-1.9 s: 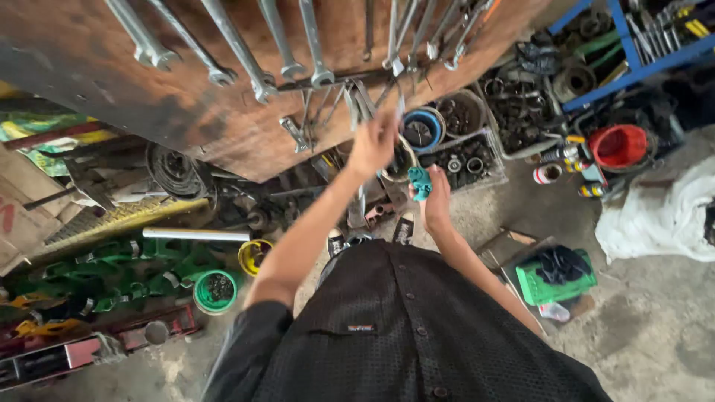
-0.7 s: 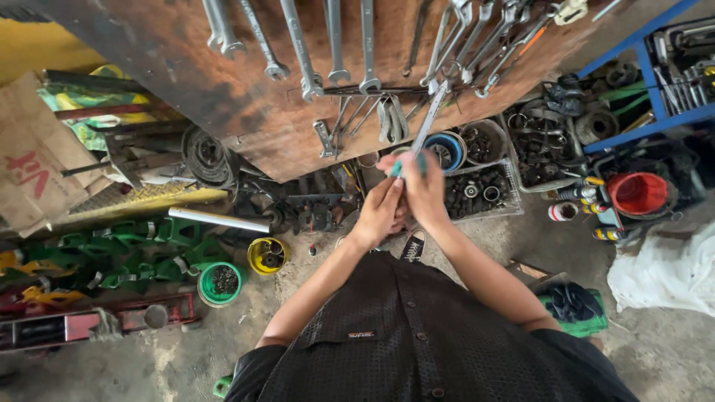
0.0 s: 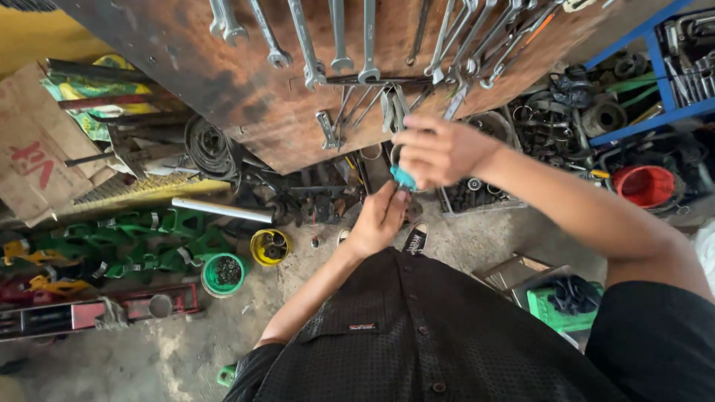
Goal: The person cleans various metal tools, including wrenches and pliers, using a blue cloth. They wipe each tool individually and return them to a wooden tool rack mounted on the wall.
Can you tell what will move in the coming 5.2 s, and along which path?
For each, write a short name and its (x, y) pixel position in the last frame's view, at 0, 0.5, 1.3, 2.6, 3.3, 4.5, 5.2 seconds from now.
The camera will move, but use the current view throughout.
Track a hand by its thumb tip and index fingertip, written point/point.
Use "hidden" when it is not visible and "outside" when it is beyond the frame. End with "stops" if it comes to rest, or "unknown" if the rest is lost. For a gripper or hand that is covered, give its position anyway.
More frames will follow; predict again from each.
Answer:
long silver offset ring wrench: (425, 151) (415, 156) (418, 194) (425, 182) (380, 201) (425, 156) (419, 150)
blue cleaning cloth: (404, 176) (388, 183) (480, 180) (465, 135) (441, 213) (417, 175) (419, 161)
left hand: (404, 194)/(407, 201) (394, 198)/(398, 205) (375, 220)/(397, 213) (398, 220)/(419, 208) (343, 196)/(346, 186) (401, 166)/(398, 135) (410, 194)/(403, 210)
right hand: (408, 176)/(416, 162) (388, 193)/(401, 177) (452, 161)/(468, 168) (479, 115)/(474, 130) (413, 205)/(420, 221) (448, 119)/(417, 156) (416, 133)/(406, 152)

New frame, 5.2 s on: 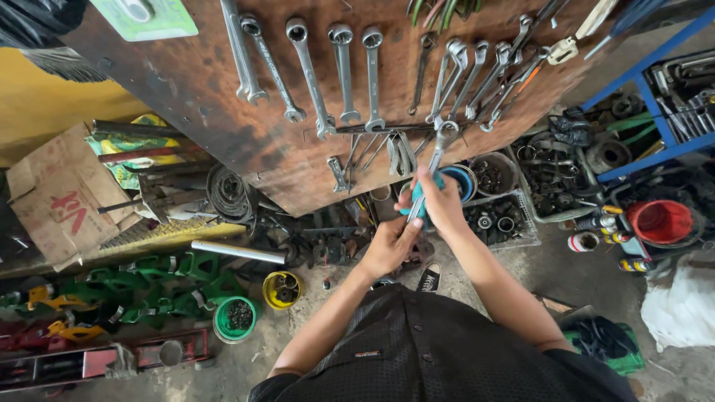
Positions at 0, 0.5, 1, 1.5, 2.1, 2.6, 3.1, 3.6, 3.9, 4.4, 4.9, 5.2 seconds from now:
long silver offset ring wrench: (426, 184) (419, 189) (426, 199) (432, 191) (434, 190) (441, 200) (415, 197) (415, 204) (425, 197) (421, 200) (415, 201) (422, 193)
blue cleaning cloth: (427, 194) (482, 155) (409, 206) (451, 151) (449, 158) (471, 158) (436, 188) (407, 213) (424, 179) (420, 183) (400, 223) (412, 161)
left hand: (420, 226)/(415, 242) (411, 231)/(414, 246) (417, 236)/(412, 250) (421, 235)/(417, 252) (422, 228)/(418, 247) (406, 231)/(399, 254) (404, 226)/(404, 246) (409, 237)/(411, 247) (414, 248)/(412, 254) (415, 254)/(408, 255) stops
right hand: (422, 169)/(414, 187) (499, 141)/(492, 137) (414, 201)/(423, 194) (472, 117)/(451, 131) (474, 114)/(445, 135) (504, 113)/(465, 140) (393, 201)/(402, 200) (406, 215)/(405, 210) (426, 169)/(429, 173) (422, 185)/(431, 179) (401, 221)/(403, 212) (422, 152)/(427, 150)

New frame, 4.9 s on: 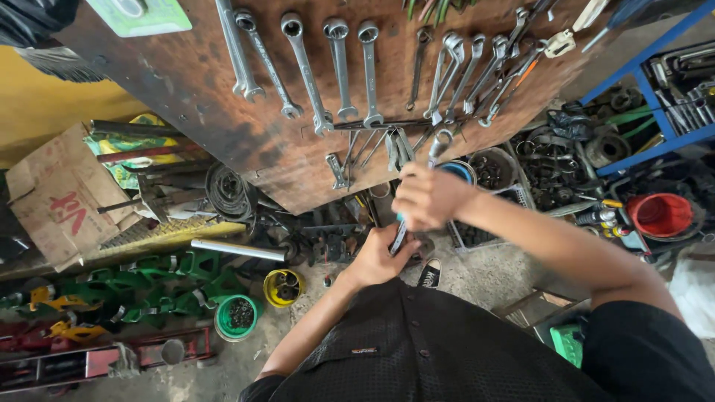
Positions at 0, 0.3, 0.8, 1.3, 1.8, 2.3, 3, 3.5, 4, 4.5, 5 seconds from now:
long silver offset ring wrench: (416, 195) (423, 188) (417, 179) (419, 178) (420, 173) (418, 167) (431, 164) (420, 149) (443, 176) (441, 164) (391, 157)
blue cleaning cloth: (401, 218) (413, 155) (428, 121) (445, 133) (487, 106) (426, 126) (439, 102) (404, 163) (456, 138) (419, 179) (399, 191)
left hand: (417, 247)/(409, 246) (417, 246)/(409, 246) (415, 229)/(411, 231) (412, 225)/(405, 231) (414, 220)/(409, 227) (418, 213)/(419, 222) (432, 222)/(427, 225) (415, 208)/(409, 206) (433, 222)/(427, 225) (414, 218)/(406, 199) (402, 209)/(393, 194)
right hand: (403, 216)/(404, 207) (422, 146)/(428, 144) (449, 98)/(426, 110) (444, 109)/(443, 128) (503, 77)/(484, 111) (454, 132)/(429, 122) (448, 109)/(434, 113) (410, 165)/(403, 173) (470, 107)/(453, 111) (408, 173)/(413, 168) (408, 193)/(400, 182)

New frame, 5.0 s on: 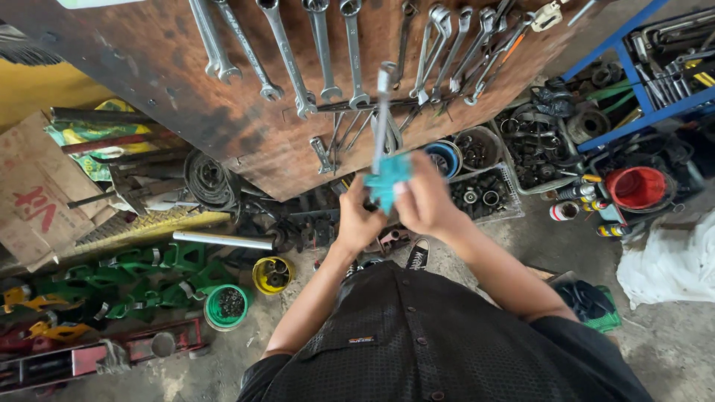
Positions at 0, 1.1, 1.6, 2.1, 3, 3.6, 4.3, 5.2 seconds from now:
long silver offset ring wrench: (380, 145) (376, 169) (421, 134) (391, 164) (339, 171) (271, 215) (228, 276) (217, 285)
blue cleaning cloth: (388, 181) (399, 177) (431, 107) (410, 103) (342, 103) (224, 170) (161, 249) (150, 254)
left hand: (391, 198)/(382, 184) (372, 134)/(393, 169) (409, 174)/(418, 200) (385, 212)/(383, 237) (353, 220)/(357, 244) (304, 247)/(314, 266) (270, 284)/(289, 297) (268, 304)/(286, 313)
right hand: (397, 183)/(389, 172) (405, 165)/(397, 176) (465, 78)/(423, 112) (390, 92)/(415, 100) (357, 88)/(358, 74) (222, 176)/(212, 178) (156, 267)/(138, 251) (117, 261)/(144, 259)

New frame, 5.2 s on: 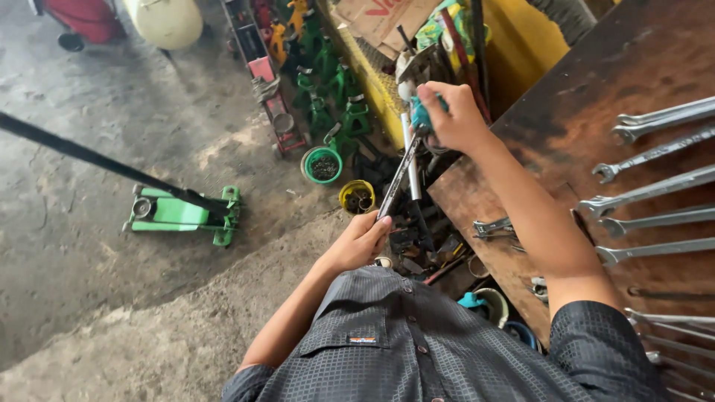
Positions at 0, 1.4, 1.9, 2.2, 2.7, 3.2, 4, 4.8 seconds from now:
long silver offset ring wrench: (401, 172) (463, 189) (509, 214) (533, 216) (590, 256) (581, 300) (598, 324) (605, 315)
blue cleaning cloth: (422, 112) (513, 153) (552, 189) (531, 222) (598, 262) (564, 303) outside (702, 366)
left hand: (388, 218)/(382, 235) (439, 224)/(428, 240) (475, 245)/(464, 258) (491, 246)/(479, 262) (519, 295)/(508, 290) (624, 301)/(626, 285) (596, 239)/(604, 283) (533, 310)/(515, 315)
right hand: (417, 89)/(413, 106) (529, 150)/(491, 161) (563, 170)/(545, 172) (533, 202)/(514, 219) (585, 236)/(577, 247) (561, 284)/(548, 292) (674, 378)/(637, 375) outside/(709, 352)

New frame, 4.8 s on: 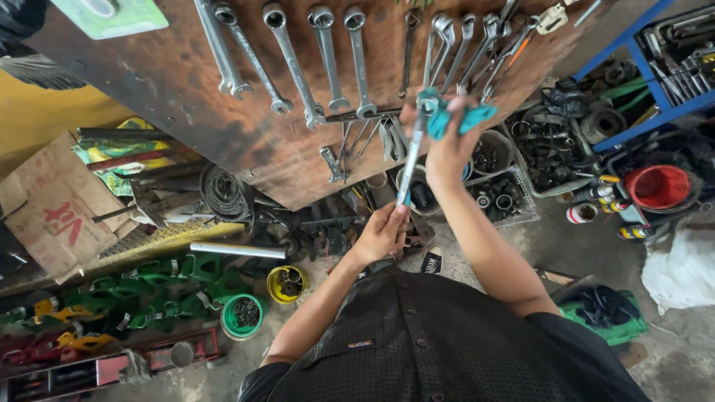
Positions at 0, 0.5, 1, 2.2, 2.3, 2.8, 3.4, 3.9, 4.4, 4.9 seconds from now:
long silver offset ring wrench: (411, 162) (416, 164) (435, 130) (411, 122) (411, 124) (432, 148) (464, 179) (456, 177) (450, 173) (441, 175)
blue cleaning cloth: (456, 117) (431, 121) (455, 119) (405, 179) (411, 169) (451, 149) (524, 111) (527, 119) (508, 120) (471, 115)
left hand: (404, 208)/(406, 223) (410, 203)/(414, 225) (398, 187)/(412, 204) (377, 174)/(393, 198) (382, 175)/(391, 205) (401, 206)/(404, 232) (416, 225)/(407, 252) (431, 246)/(407, 262) (437, 239)/(415, 251) (432, 242)/(410, 253)
right hand: (463, 103)/(447, 104) (452, 107)/(412, 106) (446, 106)/(432, 129) (387, 170)/(386, 167) (390, 161)/(387, 165) (418, 147)/(419, 152) (519, 105)/(496, 94) (484, 105)/(498, 87) (479, 94)/(479, 89) (462, 92)/(465, 105)

